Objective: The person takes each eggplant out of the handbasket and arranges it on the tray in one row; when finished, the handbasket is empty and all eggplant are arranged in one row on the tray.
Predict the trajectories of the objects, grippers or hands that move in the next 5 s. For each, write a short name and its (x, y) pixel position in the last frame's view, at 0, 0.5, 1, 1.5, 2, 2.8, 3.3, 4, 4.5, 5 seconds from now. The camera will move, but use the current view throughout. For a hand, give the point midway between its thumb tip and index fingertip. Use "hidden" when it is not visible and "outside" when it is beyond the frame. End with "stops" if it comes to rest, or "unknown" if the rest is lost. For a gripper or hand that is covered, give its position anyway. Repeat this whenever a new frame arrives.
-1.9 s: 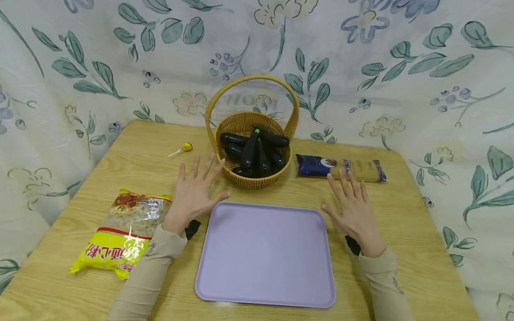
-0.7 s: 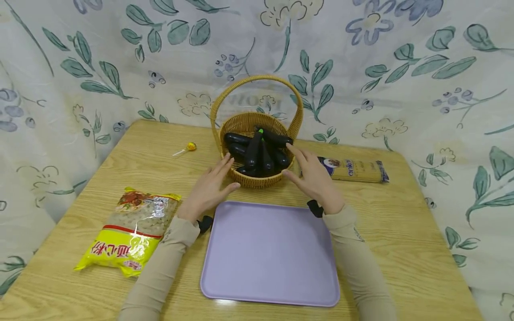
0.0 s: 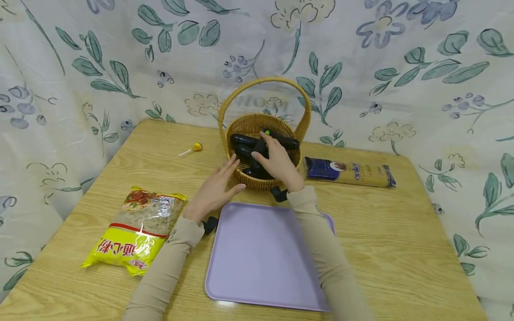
dark eggplant with green stem: (259, 150) (251, 146) (244, 142) (249, 143) (253, 161) (242, 215) (232, 236) stops
right hand: (251, 142) (241, 140) (239, 139) (246, 139) (250, 157) (241, 195) (231, 212) (243, 194) (267, 159) (268, 150)

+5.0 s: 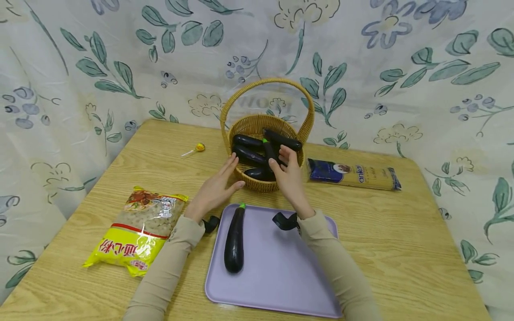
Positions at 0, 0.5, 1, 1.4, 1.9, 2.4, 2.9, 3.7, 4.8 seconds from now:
dark eggplant with green stem: (271, 155) (269, 151) (265, 150) (267, 149) (264, 163) (265, 197) (257, 225) (245, 243) (250, 242)
right hand: (270, 152) (265, 144) (259, 146) (261, 142) (260, 148) (256, 179) (248, 206) (239, 217) (275, 149)

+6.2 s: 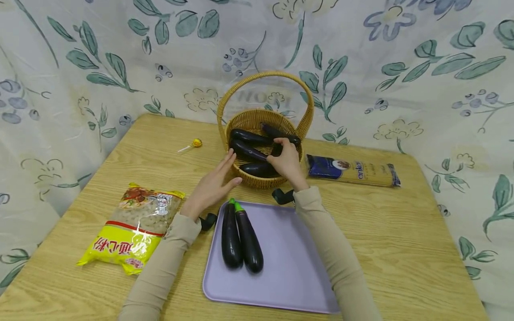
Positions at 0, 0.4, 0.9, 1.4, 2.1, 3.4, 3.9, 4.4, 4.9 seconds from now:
dark eggplant with light green stem: (276, 151) (273, 152) (263, 150) (263, 154) (271, 176) (260, 223) (256, 230) stops
right hand: (265, 148) (263, 151) (257, 149) (258, 152) (262, 169) (252, 215) (251, 219) (257, 210) (274, 165)

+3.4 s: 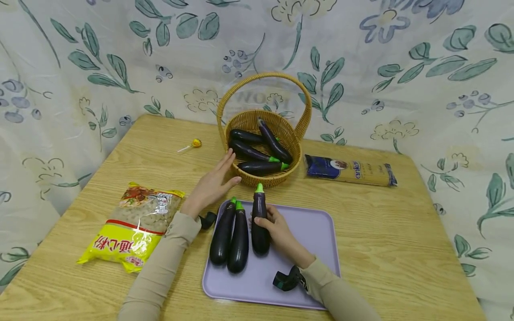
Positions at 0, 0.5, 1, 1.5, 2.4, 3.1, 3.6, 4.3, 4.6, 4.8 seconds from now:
dark eggplant with light green stem: (259, 221) (255, 229) stops
right hand: (251, 214) (250, 217) (257, 209) (273, 164) (276, 129) (266, 139) (262, 148) (270, 133) (273, 134) (272, 137)

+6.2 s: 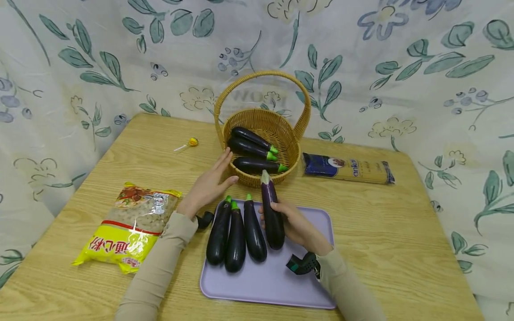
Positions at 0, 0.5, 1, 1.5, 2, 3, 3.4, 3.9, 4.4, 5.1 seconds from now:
long purple eggplant with pale stem: (271, 211) (272, 225) (273, 232) (272, 236) (272, 241) stops
dark eggplant with green stem: (256, 165) (256, 165) (256, 165) (256, 165) (256, 165) (256, 165) (256, 165) (252, 159) (253, 154) (251, 149)
right hand: (262, 202) (264, 216) (265, 223) (269, 227) (277, 223) (266, 157) (258, 148) (254, 145) (250, 151) (262, 143)

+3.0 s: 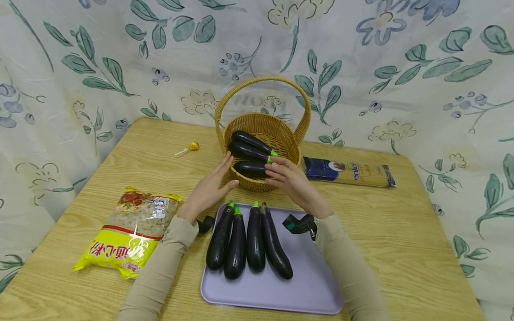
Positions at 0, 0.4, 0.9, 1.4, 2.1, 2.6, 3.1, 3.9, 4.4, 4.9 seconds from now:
dark eggplant with green stem: (255, 169) (255, 169) (253, 162) (254, 157) (251, 153) (250, 149) (238, 145) (244, 142) (269, 143) (283, 163)
right hand: (267, 161) (259, 151) (254, 149) (251, 154) (262, 146) (249, 147) (235, 147) (240, 145) (261, 145) (276, 164)

